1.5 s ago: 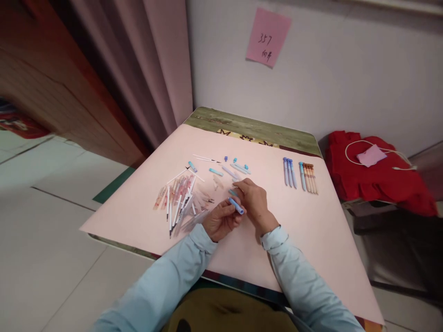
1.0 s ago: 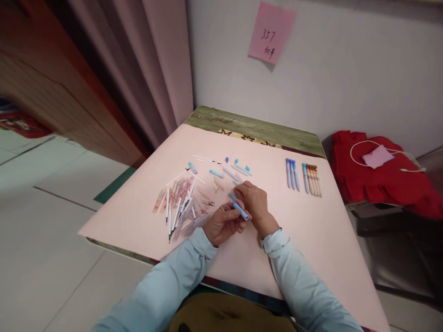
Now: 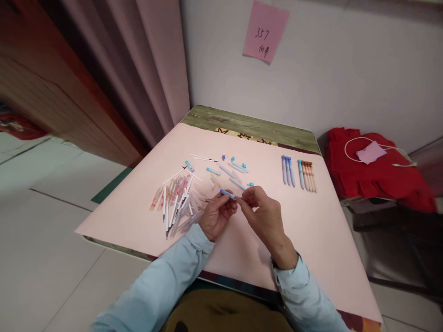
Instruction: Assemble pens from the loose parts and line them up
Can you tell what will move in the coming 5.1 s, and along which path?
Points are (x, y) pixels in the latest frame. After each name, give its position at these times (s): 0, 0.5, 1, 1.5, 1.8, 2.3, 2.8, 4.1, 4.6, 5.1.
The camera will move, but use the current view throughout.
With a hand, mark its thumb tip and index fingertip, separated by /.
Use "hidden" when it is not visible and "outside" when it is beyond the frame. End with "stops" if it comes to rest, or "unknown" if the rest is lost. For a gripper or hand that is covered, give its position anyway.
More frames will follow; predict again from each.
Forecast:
blue pen upper barrel: (229, 195) (233, 197) (234, 200) (247, 220) (239, 219) (227, 227) (205, 196) (218, 180) (220, 182) (183, 167)
left hand: (231, 196)/(232, 193) (231, 198)/(233, 198) (233, 200)/(236, 200) (249, 221)/(251, 221) (240, 220)/(242, 221) (229, 227)/(232, 228) (205, 197)/(207, 197) (213, 179)/(216, 180) (216, 182)/(219, 183) (181, 168)/(184, 164)
right hand: (241, 200)/(244, 200) (239, 202)/(245, 197) (267, 182)/(266, 186) (259, 187)/(257, 189) (241, 193)/(240, 193) (211, 190)/(209, 188) (225, 164)/(224, 166) (221, 179)/(221, 177) (226, 182)/(225, 179) (257, 187)/(254, 187)

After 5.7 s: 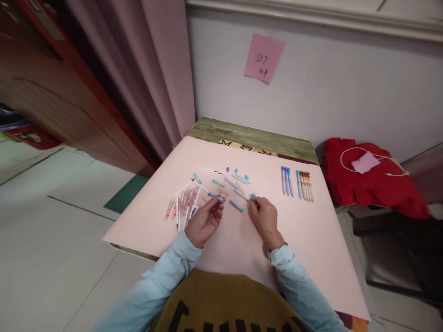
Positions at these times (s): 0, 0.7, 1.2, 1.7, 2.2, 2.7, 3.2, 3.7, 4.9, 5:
blue pen upper barrel: (217, 197) (206, 196) (221, 205) (197, 201) (210, 211) (208, 206) (217, 202) (222, 198) (209, 195) (208, 194)
pale blue pen lower barrel: (241, 196) (241, 196) (241, 196) (241, 196) (241, 196) (241, 196) (241, 192) (244, 190) (226, 191) (226, 191)
left hand: (217, 197)/(219, 196) (204, 196)/(207, 196) (220, 207)/(225, 204) (198, 202)/(201, 199) (210, 213)/(213, 207) (210, 208)/(211, 202) (221, 200)/(221, 199) (229, 196)/(229, 194) (220, 189)/(220, 189) (219, 189)/(219, 188)
right hand: (252, 202)/(249, 202) (256, 201)/(255, 201) (256, 201)/(255, 204) (250, 201)/(250, 199) (208, 190)/(209, 190) (240, 189)/(238, 189) (250, 198)/(250, 199) (250, 196)/(252, 198) (259, 209)/(259, 212) (261, 212)/(259, 214)

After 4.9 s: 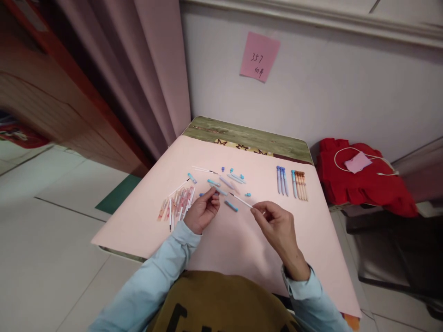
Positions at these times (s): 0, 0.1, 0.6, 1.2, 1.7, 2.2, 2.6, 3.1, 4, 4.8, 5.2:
blue pen upper barrel: (203, 196) (202, 195) (203, 197) (214, 200) (228, 211) (230, 210) (221, 193) stops
pale blue pen lower barrel: (221, 192) (221, 191) (222, 192) (235, 205) (247, 224) (247, 211) (249, 205) (245, 204) stops
left hand: (215, 190)/(214, 189) (214, 189)/(214, 189) (215, 191)/(213, 190) (227, 198)/(227, 198) (240, 213)/(238, 213) (237, 214)/(240, 210) (223, 195)/(226, 191) (227, 196)/(228, 193) (229, 196)/(231, 193) stops
right hand: (254, 210)/(254, 213) (255, 213)/(254, 215) (255, 214)/(254, 216) (241, 213)/(248, 211) (248, 210)/(234, 206) (254, 213)/(249, 208) (260, 212)/(254, 205) (257, 212)/(251, 205) (252, 214)/(253, 211) stops

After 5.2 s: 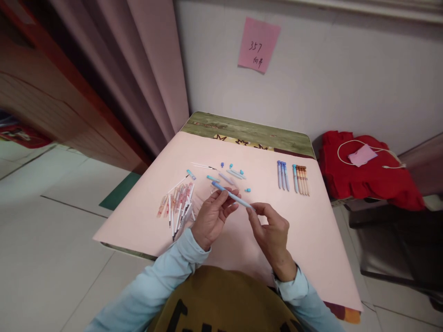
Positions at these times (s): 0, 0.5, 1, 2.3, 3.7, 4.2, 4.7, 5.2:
blue pen upper barrel: (219, 186) (219, 186) (220, 189) (223, 193) (220, 205) (224, 205) (226, 203) (235, 205)
pale blue pen lower barrel: (240, 201) (240, 203) (240, 206) (236, 209) (225, 226) (226, 229) (224, 229) (227, 226)
dark blue pen topper: (222, 164) (222, 164) (222, 164) (222, 164) (222, 164) (225, 173) (230, 183) (239, 192)
left hand: (228, 191)/(230, 190) (228, 191)/(230, 189) (229, 193)/(231, 193) (235, 197)/(233, 195) (227, 215)/(229, 214) (228, 214)/(229, 209) (228, 214)/(230, 209) (233, 218)/(234, 212)
right hand: (250, 210)/(251, 209) (246, 212)/(250, 205) (244, 213)/(248, 208) (244, 215)/(242, 225) (231, 224)/(231, 233) (222, 165)/(223, 165) (229, 180)/(228, 177) (241, 193)/(241, 189)

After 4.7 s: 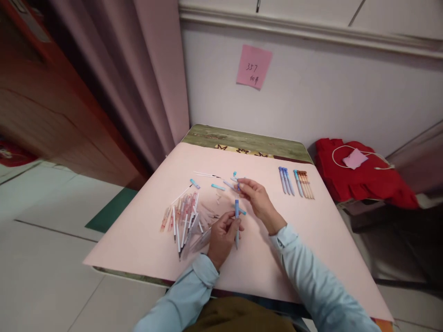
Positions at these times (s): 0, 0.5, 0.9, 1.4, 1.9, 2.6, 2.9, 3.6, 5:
blue pen upper barrel: (237, 208) (246, 210) (246, 212) (245, 213) (234, 209) (230, 208) (265, 178) (280, 173) (281, 174)
pale blue pen lower barrel: (237, 236) (239, 233) (240, 235) (238, 240) (241, 233) (239, 229) (268, 194) (280, 181) (282, 185)
dark blue pen topper: (239, 187) (250, 196) (250, 198) (247, 202) (231, 198) (225, 196) (265, 168) (280, 166) (281, 168)
left hand: (241, 219)/(241, 215) (246, 223)/(245, 218) (247, 224)/(246, 220) (246, 224)/(245, 221) (240, 220)/(237, 218) (238, 219)/(235, 217) (244, 222)/(243, 222) (247, 223)/(247, 225) (193, 186)/(197, 181)
right hand: (238, 184)/(236, 181) (252, 197)/(251, 193) (253, 199)/(251, 195) (249, 202)/(247, 196) (252, 203)/(248, 201) (243, 235)/(242, 235) (271, 206)/(272, 208) (285, 187)/(283, 187) (262, 197)/(260, 202)

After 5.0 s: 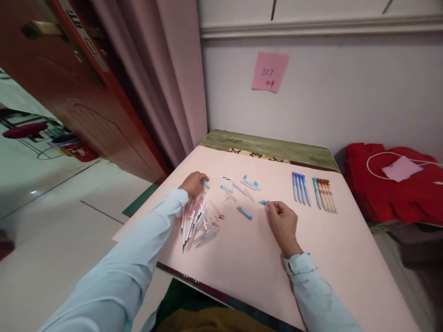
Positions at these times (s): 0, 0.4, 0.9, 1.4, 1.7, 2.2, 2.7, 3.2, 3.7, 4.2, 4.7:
turquoise pen upper barrel: (206, 184) (209, 183) (227, 182) stops
white ink refill: hidden hidden hidden (191, 188) (197, 187) (255, 205) (274, 207) (281, 196) (283, 194) (283, 195) (277, 190)
lavender pen lower barrel: (239, 189) (239, 189) (239, 189) (239, 189) (239, 189) (239, 189) (239, 189) (239, 189) (242, 189) (245, 189) (255, 190)
left hand: (203, 184)/(208, 180) (206, 183)/(211, 182) (222, 180)/(226, 180) (194, 187)/(190, 185) (197, 191)/(192, 190) (256, 202)/(253, 205) (257, 205)/(254, 206) (233, 174)/(234, 174) (247, 181)/(248, 184) (240, 187)/(243, 189) (255, 187)/(253, 184)
right hand: (269, 201)/(268, 207) (269, 200)/(268, 206) (269, 201)/(268, 206) (268, 201)/(267, 207) (268, 201)/(268, 207) (270, 201)/(264, 206) (276, 199)/(275, 205) (282, 196)/(282, 199) (283, 193)/(280, 199) (284, 194)/(280, 198) (273, 197)/(273, 198)

